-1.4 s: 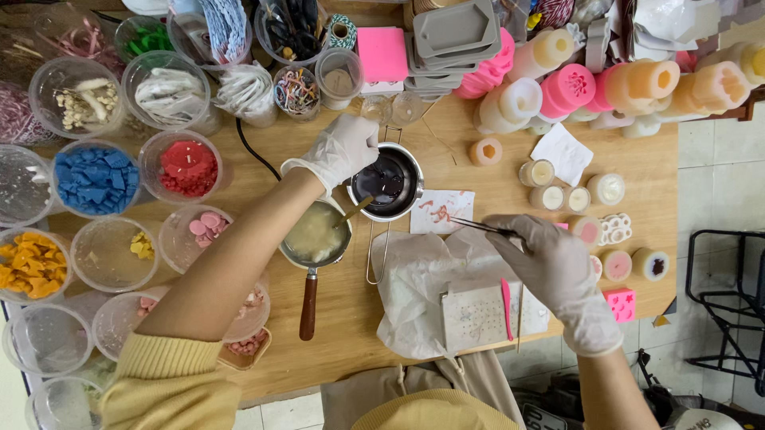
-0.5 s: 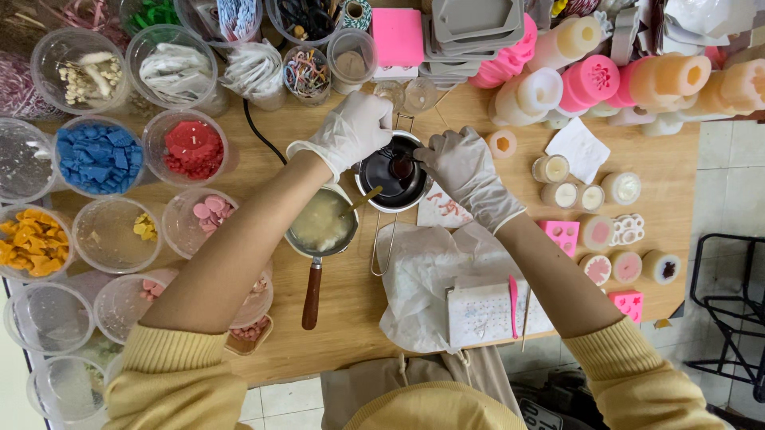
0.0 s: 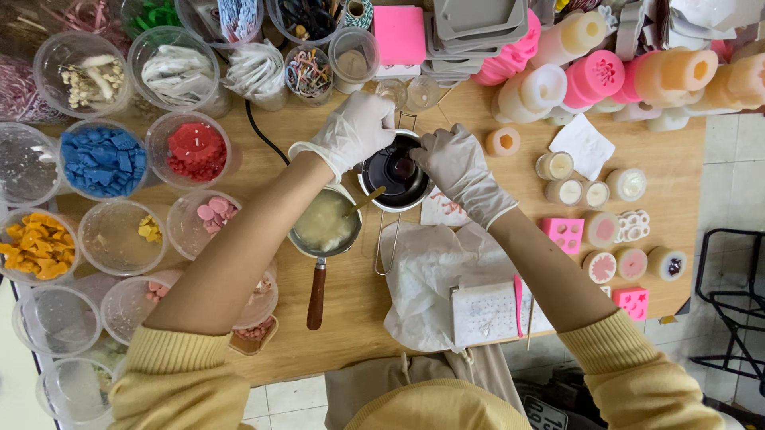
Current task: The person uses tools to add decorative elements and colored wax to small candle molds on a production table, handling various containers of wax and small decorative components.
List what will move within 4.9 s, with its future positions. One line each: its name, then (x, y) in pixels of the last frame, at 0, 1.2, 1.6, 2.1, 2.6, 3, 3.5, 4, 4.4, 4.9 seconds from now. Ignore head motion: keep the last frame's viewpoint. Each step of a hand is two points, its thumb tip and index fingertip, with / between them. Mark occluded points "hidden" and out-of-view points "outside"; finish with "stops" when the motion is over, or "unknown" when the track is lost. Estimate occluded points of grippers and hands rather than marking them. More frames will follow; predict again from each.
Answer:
black metal tweezers: (415, 155) (451, 163) (505, 190) (501, 198) (504, 196) (519, 184) (470, 171) (428, 158) (427, 160) (443, 169)
right hand: (423, 162)/(420, 159) (454, 166)/(447, 157) (507, 197)/(503, 186) (505, 210)/(501, 193) (506, 212)/(506, 191) (522, 194)/(524, 181) (472, 180)/(474, 165) (426, 161)/(429, 159) (427, 162)/(428, 161) (448, 177)/(446, 166)

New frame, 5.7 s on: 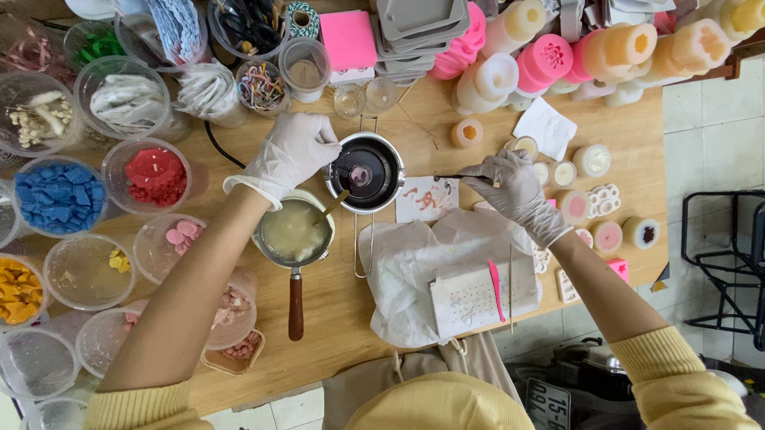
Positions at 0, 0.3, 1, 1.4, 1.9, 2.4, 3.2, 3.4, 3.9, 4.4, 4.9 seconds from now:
black metal tweezers: (464, 178) (454, 181) (475, 166) (389, 170) (378, 171) (380, 174) (395, 167) (399, 163) (406, 160) (432, 166) (458, 191)
left hand: (337, 145)/(330, 145) (333, 146)/(325, 143) (332, 145)/(326, 143) (338, 144)/(331, 143) (344, 146)/(336, 145) (343, 147)/(336, 146) (345, 145)/(339, 144) (348, 149)/(342, 146) (355, 157)/(352, 150) (346, 155)/(342, 151) (343, 147)/(335, 144)
right hand: (469, 183)/(466, 173) (461, 188)/(459, 178) (476, 178)/(477, 163) (402, 180)/(395, 167) (393, 183)/(381, 171) (394, 182)/(386, 172) (398, 174)/(397, 166) (397, 170)/(399, 164) (406, 164)/(410, 160) (438, 168)/(440, 164) (461, 195)/(461, 193)

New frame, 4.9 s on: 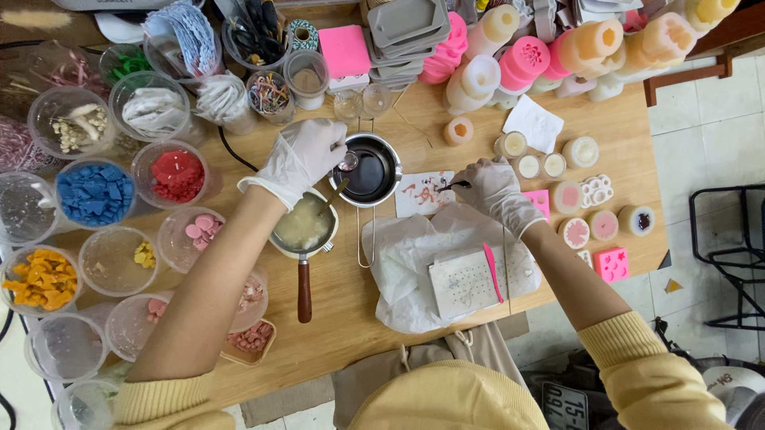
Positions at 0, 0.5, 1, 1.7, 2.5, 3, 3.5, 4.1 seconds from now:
black metal tweezers: (454, 185) (460, 193) (466, 197) (467, 199) (453, 184) (455, 187) (452, 182) (459, 176)
small metal spoon: (348, 160) (354, 170) (360, 180) (354, 170) (348, 161) stops
left hand: (343, 143)/(335, 142) (356, 152)/(356, 152) (349, 153)/(347, 149) (357, 142)/(357, 140) (340, 132)/(326, 123) (351, 135)/(333, 132) (342, 188)/(329, 177) (329, 290)/(322, 268)
right hand: (457, 189)/(457, 187) (461, 201)/(461, 193) (465, 205)/(467, 195) (470, 206)/(472, 196) (457, 189)/(465, 183) (457, 191)/(458, 185) (453, 187)/(454, 183) (463, 180)/(463, 175)

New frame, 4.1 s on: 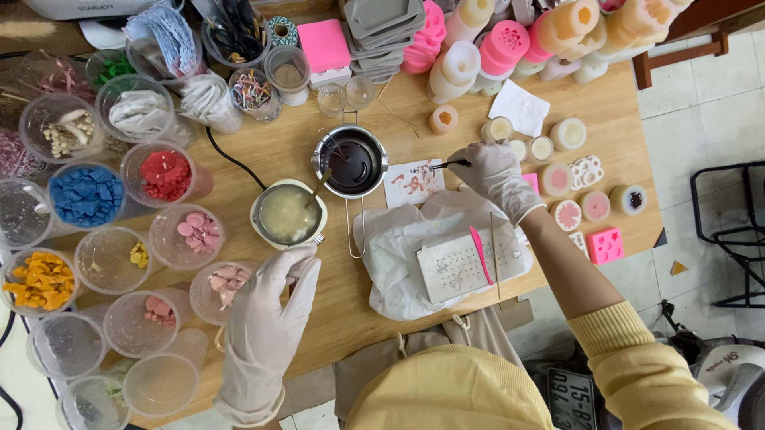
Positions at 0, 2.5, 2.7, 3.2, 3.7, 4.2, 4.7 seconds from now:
black metal tweezers: (449, 164) (515, 248) (516, 248) (498, 254) stops
peach silicone figure mold: (647, 12) (647, 12) (647, 12) (647, 12) (647, 12) (633, 15) (756, 24)
left hand: (317, 272)/(309, 251) (363, 273)/(361, 247) (361, 273)/(359, 246) (399, 238)/(396, 210) (438, 206)/(431, 177) (448, 179)/(438, 147) (525, 173)/(513, 122)
right hand: (453, 167)/(453, 162) (540, 242)/(542, 237) (551, 241)/(551, 237) (574, 208)/(584, 198) (642, 104)/(664, 82) (630, 33)/(646, 19) (728, 66)/outside

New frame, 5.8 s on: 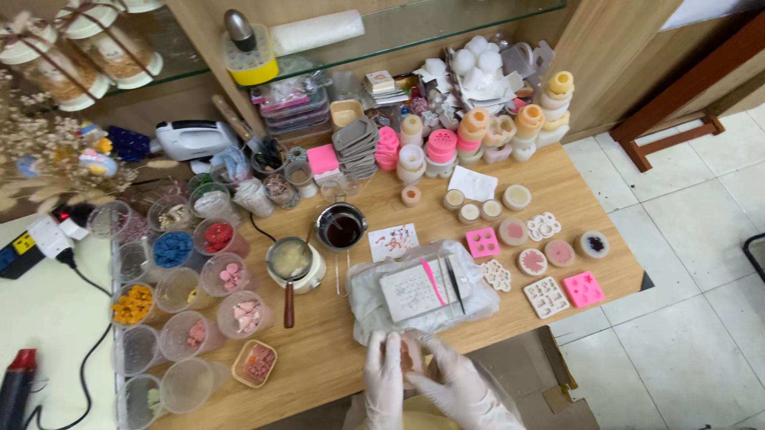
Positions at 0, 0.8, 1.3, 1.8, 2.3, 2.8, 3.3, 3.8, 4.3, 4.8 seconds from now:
peach silicone figure mold: (406, 357) (403, 304) (405, 305) stops
left hand: (395, 337)/(400, 343) (379, 335)/(377, 323) (368, 268)/(368, 263) (403, 259)/(394, 257) (401, 249)/(398, 250) (420, 335)/(427, 336) (411, 345)/(417, 344) (401, 293)/(398, 289) stops
right hand: (414, 377)/(417, 333) (414, 310)/(409, 282) (424, 311)/(426, 281) (474, 293)/(471, 272) (473, 288)/(469, 275) (429, 319)/(423, 320) (437, 336)/(429, 335) (413, 304)/(417, 300) (409, 301)/(412, 296) (405, 301)/(410, 297)

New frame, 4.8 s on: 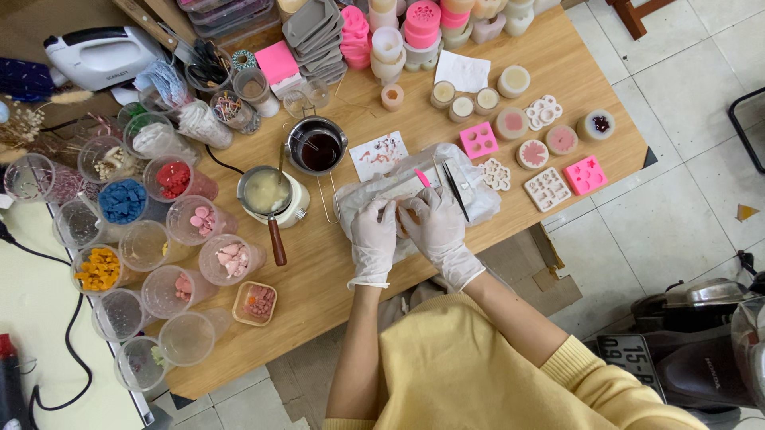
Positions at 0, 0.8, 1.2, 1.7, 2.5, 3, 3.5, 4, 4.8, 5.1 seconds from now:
small metal spoon: (310, 143) (310, 143) (310, 143) (310, 143) (310, 143) (310, 143) (310, 143) (310, 143) (310, 143) (319, 91)
steel melting pot with wire handle: (317, 146) (317, 146) (317, 146) (317, 146) (317, 146) (317, 146) (317, 146) (317, 146) (316, 132) (327, 96)
left hand: (393, 201)/(390, 203) (393, 201)/(391, 199) (394, 201)/(391, 198) (397, 202)/(394, 199) (394, 204)/(390, 196) (385, 205)/(381, 192) (348, 207)/(328, 200) (324, 191)/(334, 194) (312, 176)/(330, 185) (319, 149)/(334, 159)
right hand: (401, 210)/(406, 206) (403, 211)/(405, 200) (404, 210)/(405, 201) (403, 206)/(405, 199) (406, 226)/(411, 212) (423, 230)/(422, 219) (413, 237)/(412, 214) (406, 229)/(409, 203) (414, 229)/(411, 205) (443, 196)/(441, 171)

